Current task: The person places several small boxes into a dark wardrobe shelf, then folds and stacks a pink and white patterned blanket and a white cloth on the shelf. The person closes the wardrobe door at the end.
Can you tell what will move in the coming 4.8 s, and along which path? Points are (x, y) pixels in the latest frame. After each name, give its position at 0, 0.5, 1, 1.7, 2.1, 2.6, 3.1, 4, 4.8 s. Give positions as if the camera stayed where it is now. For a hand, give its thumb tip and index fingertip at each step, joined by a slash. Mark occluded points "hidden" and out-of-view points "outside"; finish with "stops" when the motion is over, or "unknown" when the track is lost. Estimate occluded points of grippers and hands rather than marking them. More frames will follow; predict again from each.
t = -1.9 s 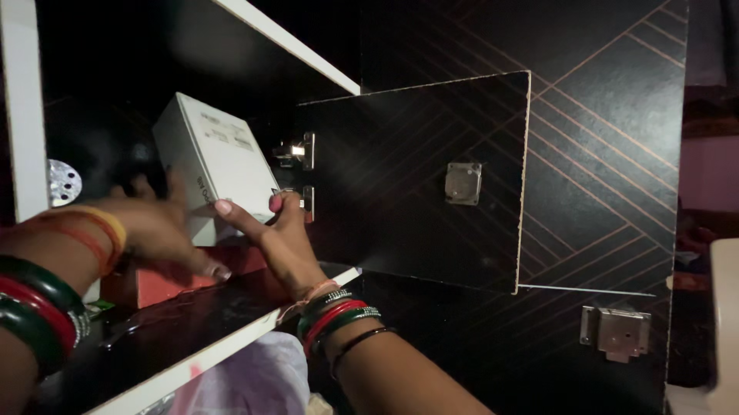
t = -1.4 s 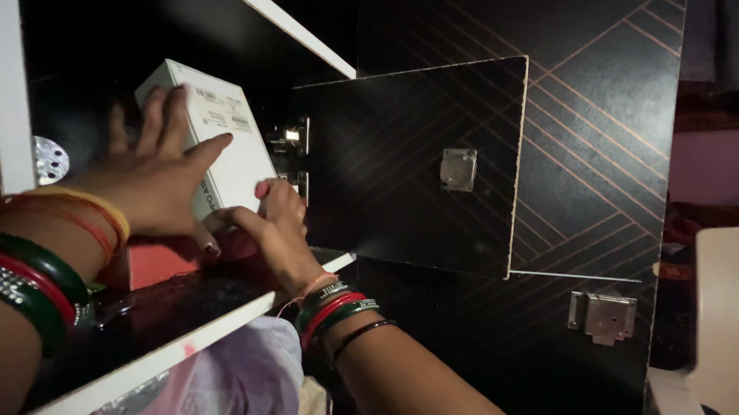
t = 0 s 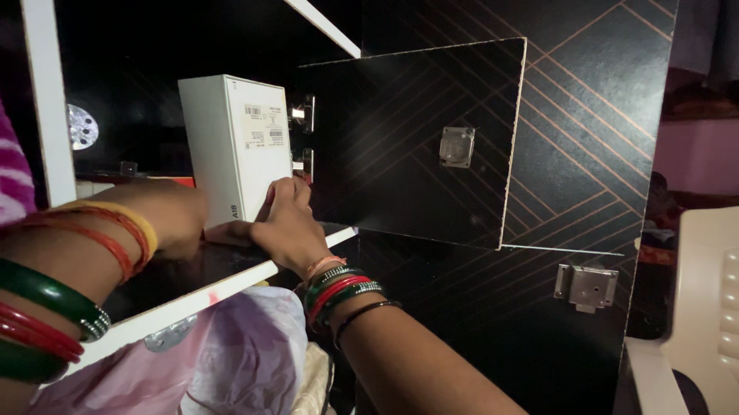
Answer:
white OPPO phone box: (234, 156) (238, 158) (238, 157) (238, 156) (230, 156) (222, 156) (230, 152) (241, 158) (252, 112)
left hand: (177, 247)/(183, 234) (189, 180)/(207, 173) (156, 168)/(165, 164) (187, 193)/(176, 165) (245, 135)/(153, 56) (189, 100)/(166, 90) (261, 165)/(178, 74) (253, 179)/(250, 114) (230, 79)/(180, 56)
right hand: (229, 230)/(276, 196) (230, 231)/(279, 197) (228, 232)/(277, 198) (228, 231)/(282, 192) (232, 231)/(294, 153) (269, 184)/(274, 186) (278, 168)/(276, 172) (272, 189)/(267, 176) (235, 205)/(316, 154)

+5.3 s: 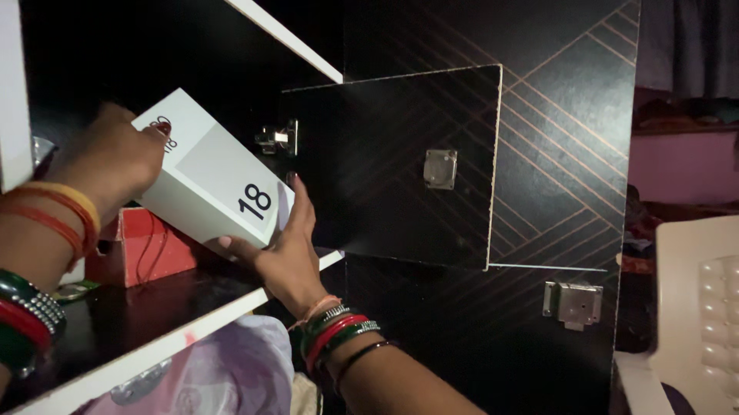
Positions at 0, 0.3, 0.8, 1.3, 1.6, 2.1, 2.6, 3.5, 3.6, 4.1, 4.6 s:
white OPPO phone box: (208, 175) (211, 176) (193, 171) (162, 174) (158, 174) (190, 174) (176, 173) (165, 173) (161, 169) (165, 167) (153, 162)
left hand: (160, 126)/(127, 126) (195, 144)/(125, 114) (190, 209)/(173, 134) (181, 264)/(185, 186) (145, 244)/(180, 188) (164, 242)/(198, 182) (191, 231)/(188, 179) (204, 225)/(171, 170) (206, 217)/(166, 168) (219, 193)/(208, 162) (205, 196)/(195, 164)
right hand: (225, 244)/(296, 181) (228, 237)/(293, 186) (211, 224)/(244, 181) (168, 275)/(189, 194) (182, 241)/(232, 192) (180, 247)/(229, 196) (175, 260)/(222, 202) (252, 198)/(254, 186) (250, 197)/(250, 192) (225, 188)/(217, 163) (226, 183)/(219, 162)

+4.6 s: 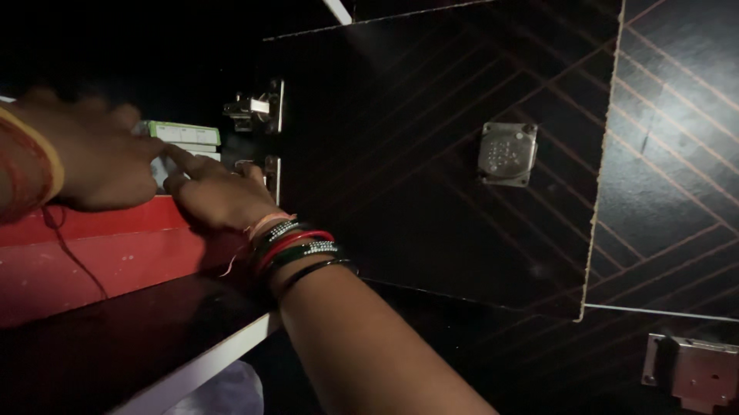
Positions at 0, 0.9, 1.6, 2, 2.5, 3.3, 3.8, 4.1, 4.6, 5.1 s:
white OPPO phone box: (52, 133) (8, 117) hidden hidden hidden outside hidden hidden hidden hidden
small white printed carton: (179, 171) hidden (165, 156) (151, 164) (154, 164) (144, 162) stops
thin green and white box: (181, 134) hidden (169, 132) (158, 133) (156, 132) (142, 126) stops
left hand: (142, 191)/(133, 145) (136, 186)/(134, 129) (130, 178)/(115, 129) (112, 165)/(93, 162) (142, 169)/(128, 111) outside outside outside outside outside
right hand: (172, 172)/(169, 143) (154, 167)/(162, 113) (154, 167)/(195, 145) (154, 171)/(184, 143) (161, 155)/(171, 136) (3, 155)/(4, 115) outside outside outside outside

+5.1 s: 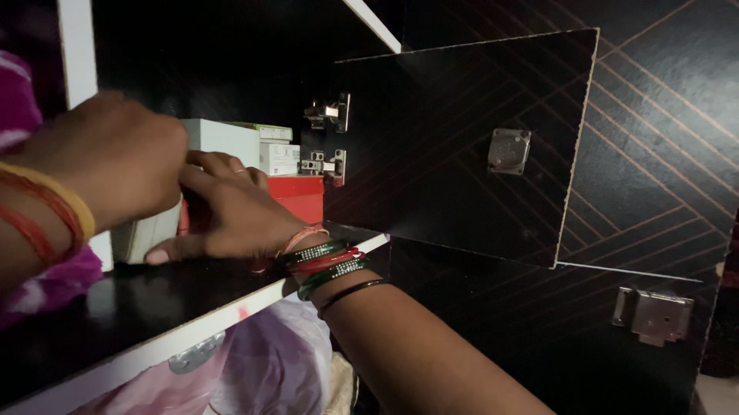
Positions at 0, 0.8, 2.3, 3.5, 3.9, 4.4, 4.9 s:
flat beige case: (150, 228) (163, 222) (261, 191) (234, 185) (229, 201) (173, 229) (171, 233)
left hand: (156, 185)/(141, 180) (142, 240)/(185, 172) (240, 225)/(251, 148) (237, 151)/(226, 135) (218, 224)/(224, 175) (136, 198)/(196, 156) (159, 248)/(203, 210)
right hand: (164, 267)/(169, 183) (147, 270)/(172, 178) (328, 173)/(325, 159) (298, 169)/(288, 180) (292, 184)/(300, 189) (194, 236)/(233, 205) (183, 252)/(217, 237)

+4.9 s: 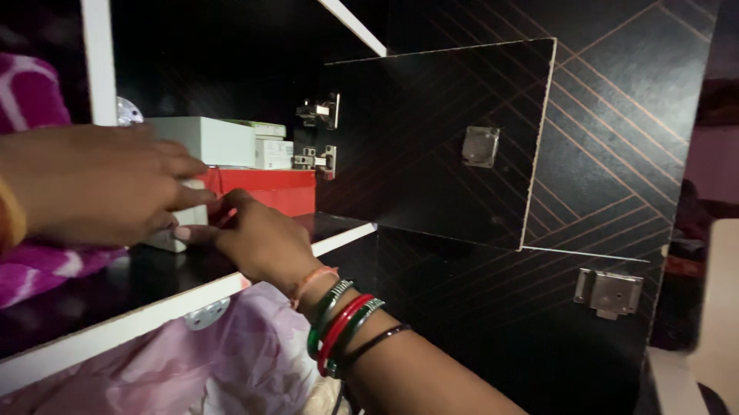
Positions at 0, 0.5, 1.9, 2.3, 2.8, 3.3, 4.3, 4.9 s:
flat beige case: (176, 217) (132, 187) hidden hidden hidden hidden hidden hidden
left hand: (166, 230)/(203, 198) (120, 255)/(101, 253) (161, 232)/(176, 202) (153, 235)/(184, 171) (172, 217)/(195, 164) (150, 205)/(144, 117) (126, 188)/(147, 120) (188, 216)/(199, 124)
right hand: (187, 233)/(216, 222) (188, 243)/(186, 242) (191, 236)/(211, 191) (191, 233)/(212, 181) (214, 203)/(245, 158) (164, 240)/(173, 152) (168, 208)/(166, 153) (196, 238)/(194, 158)

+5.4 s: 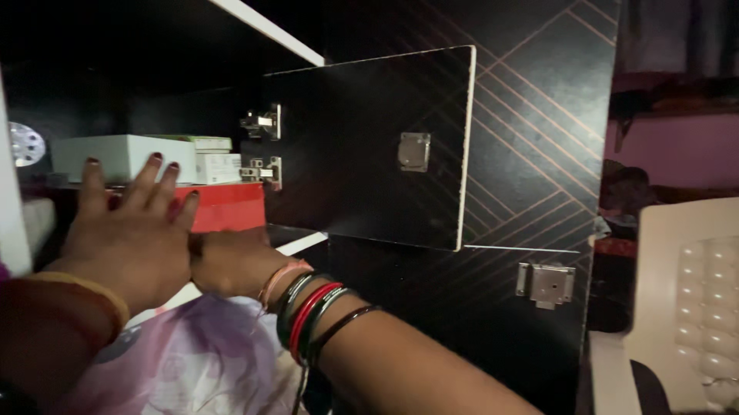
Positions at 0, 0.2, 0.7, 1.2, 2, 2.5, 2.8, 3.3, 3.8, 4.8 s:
small black cabinet door: (372, 150) (372, 150) (372, 150) (372, 150) (372, 150) (372, 150) (372, 150) (372, 150) (373, 148) (363, 134)
left hand: (180, 239)/(187, 188) (195, 233)/(194, 169) (241, 245)/(241, 181) (284, 233)/(293, 171) (325, 224)/(312, 160) (346, 221)/(350, 155) (364, 205)/(374, 140) (390, 196)/(407, 129) (406, 194)/(419, 127) (429, 178)/(469, 108)
right hand: (189, 271)/(187, 240) (202, 243)/(202, 178) (244, 243)/(244, 179) (308, 235)/(303, 178) (341, 223)/(337, 177) (359, 205)/(357, 154) (372, 191)/(377, 141) (404, 180)/(413, 128) (427, 180)/(424, 126) (431, 152)/(419, 141)

